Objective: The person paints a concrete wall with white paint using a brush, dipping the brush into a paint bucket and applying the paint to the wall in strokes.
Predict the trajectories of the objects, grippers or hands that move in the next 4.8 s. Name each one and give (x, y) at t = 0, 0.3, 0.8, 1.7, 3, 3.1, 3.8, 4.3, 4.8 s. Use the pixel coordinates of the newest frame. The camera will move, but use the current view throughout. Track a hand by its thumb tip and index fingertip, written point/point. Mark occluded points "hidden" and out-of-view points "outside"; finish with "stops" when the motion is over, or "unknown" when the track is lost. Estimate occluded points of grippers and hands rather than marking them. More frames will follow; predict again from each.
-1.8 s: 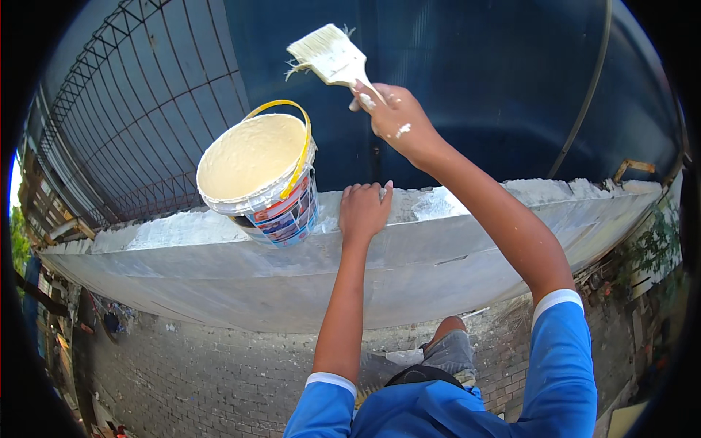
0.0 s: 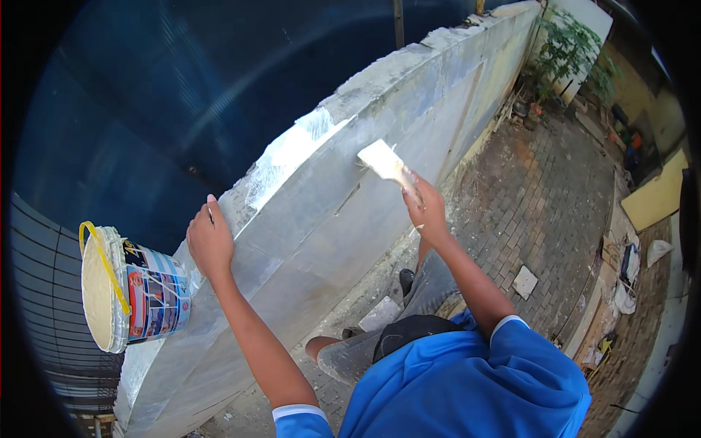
paint-covered flat paintbrush: (389, 166) (380, 174) (389, 155) (387, 193) (343, 224) (332, 216) (317, 245) (351, 228) (371, 137)
right hand: (402, 190)/(404, 170) (393, 197)/(391, 198) (406, 171)/(402, 179) (403, 201)/(399, 209) (366, 235)/(366, 243) (357, 230)/(356, 239) (339, 258)/(342, 273) (369, 238)/(373, 253) (391, 155)/(393, 176)

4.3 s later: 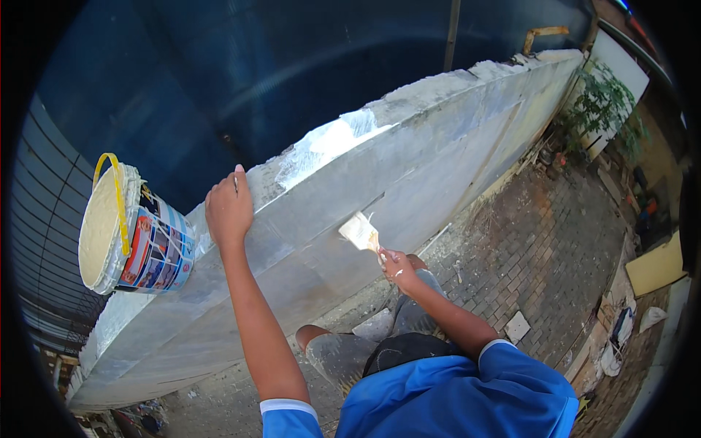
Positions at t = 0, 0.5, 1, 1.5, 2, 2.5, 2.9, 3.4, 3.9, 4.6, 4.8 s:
paint-covered flat paintbrush: (364, 234) (404, 148) (420, 160) (409, 145) (407, 156) (415, 151) (415, 193) (417, 189) (427, 131) (425, 160) (432, 101)
right hand: (379, 248)/(380, 263) (419, 170)/(417, 191) (433, 179)/(430, 199) (422, 162)/(424, 185) (419, 173)/(423, 194) (427, 167)/(428, 187) (424, 203)/(426, 221) (428, 199)/(429, 218) (442, 149)/(442, 173) (440, 173)/(439, 194) (447, 128)/(444, 153)

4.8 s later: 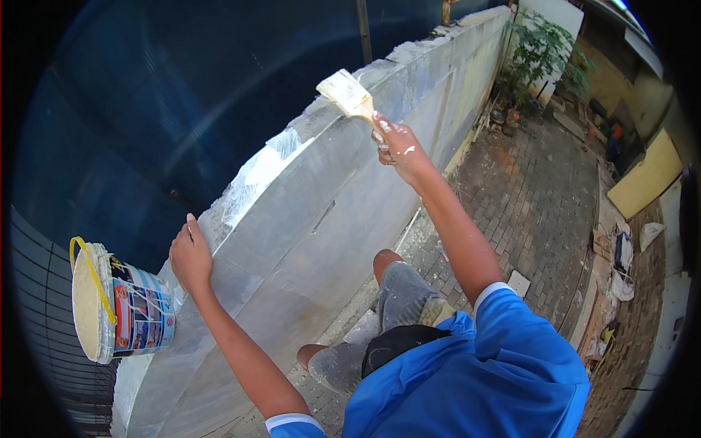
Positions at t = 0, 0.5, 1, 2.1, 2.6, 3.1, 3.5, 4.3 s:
paint-covered flat paintbrush: (354, 100) (370, 201) (350, 155) (359, 162) (357, 181) (356, 220) (349, 183) (356, 174)
right hand: (375, 121)/(379, 146) (378, 205)/(385, 222) (370, 163)/(377, 189) (377, 172)/(382, 195) (374, 186)/(380, 208) (368, 220)/(378, 238) (365, 189)/(374, 212) (373, 185)/(377, 208)

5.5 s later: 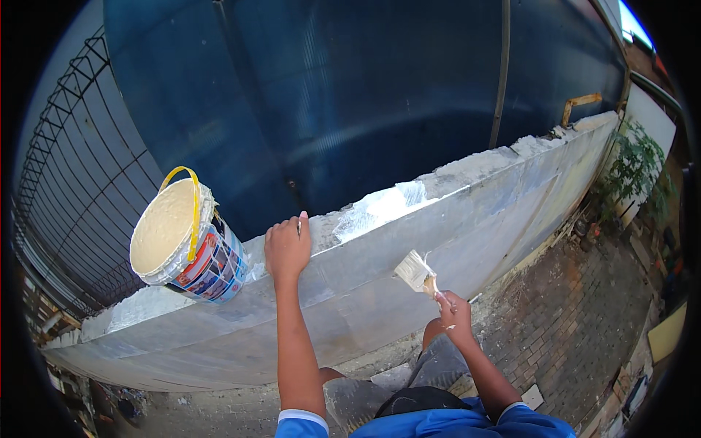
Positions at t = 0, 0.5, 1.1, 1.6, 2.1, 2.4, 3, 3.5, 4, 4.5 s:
paint-covered flat paintbrush: (422, 278) (415, 202) (419, 208) (436, 269) (477, 221) (482, 220) (478, 215) (473, 224) (466, 235) (471, 257)
left hand: (303, 215)/(299, 228) (303, 212)/(298, 224) (304, 212)/(300, 224) (302, 213)/(298, 224) (301, 211)/(294, 220) (300, 211)/(292, 218) (298, 211)/(291, 218) stops
right hand: (438, 293)/(438, 298) (441, 217)/(439, 201) (443, 225)/(441, 216) (450, 287)/(441, 291) (489, 227)/(484, 239) (493, 234)/(487, 245) (494, 225)/(485, 240) (486, 228)/(480, 238) (478, 240)/(474, 250) (483, 259)/(478, 267)

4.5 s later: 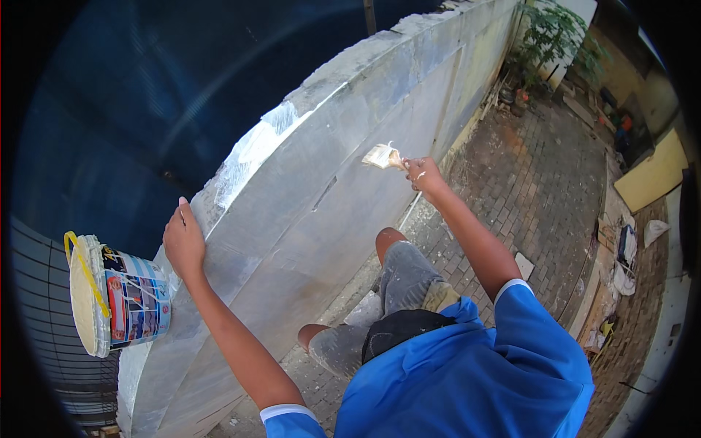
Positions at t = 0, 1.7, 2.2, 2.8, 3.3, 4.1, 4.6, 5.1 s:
paint-covered flat paintbrush: (387, 158) (373, 91) (264, 147) (328, 100) (393, 128) (378, 105) (382, 115) (388, 122)
right hand: (401, 154)/(399, 165) (399, 104)/(396, 108) (295, 124)/(284, 119) (365, 97)/(364, 110) (409, 129)/(407, 135) (396, 105)/(393, 117) (399, 115)/(395, 125) (404, 126)/(402, 138)

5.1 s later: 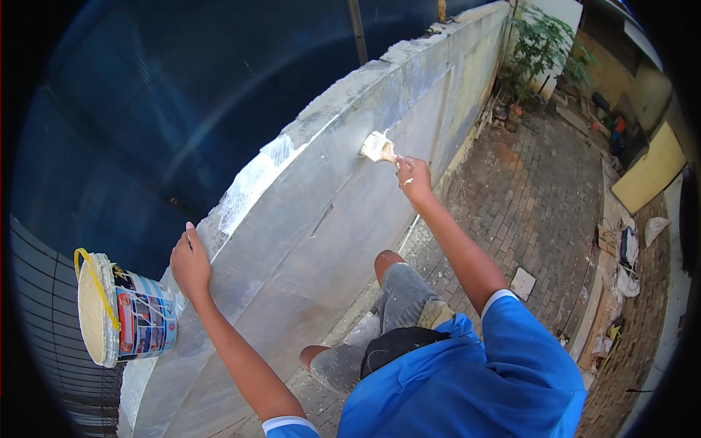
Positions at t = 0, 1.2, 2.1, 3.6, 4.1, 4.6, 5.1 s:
paint-covered flat paintbrush: (381, 149) (341, 144) (337, 159) (354, 154) (358, 153) (367, 132) (388, 148)
right hand: (396, 153)/(395, 164) (362, 163)/(361, 148) (360, 190)/(356, 174) (386, 171)/(382, 177) (383, 161)/(379, 166) (391, 147)/(382, 155) (403, 147)/(403, 156)

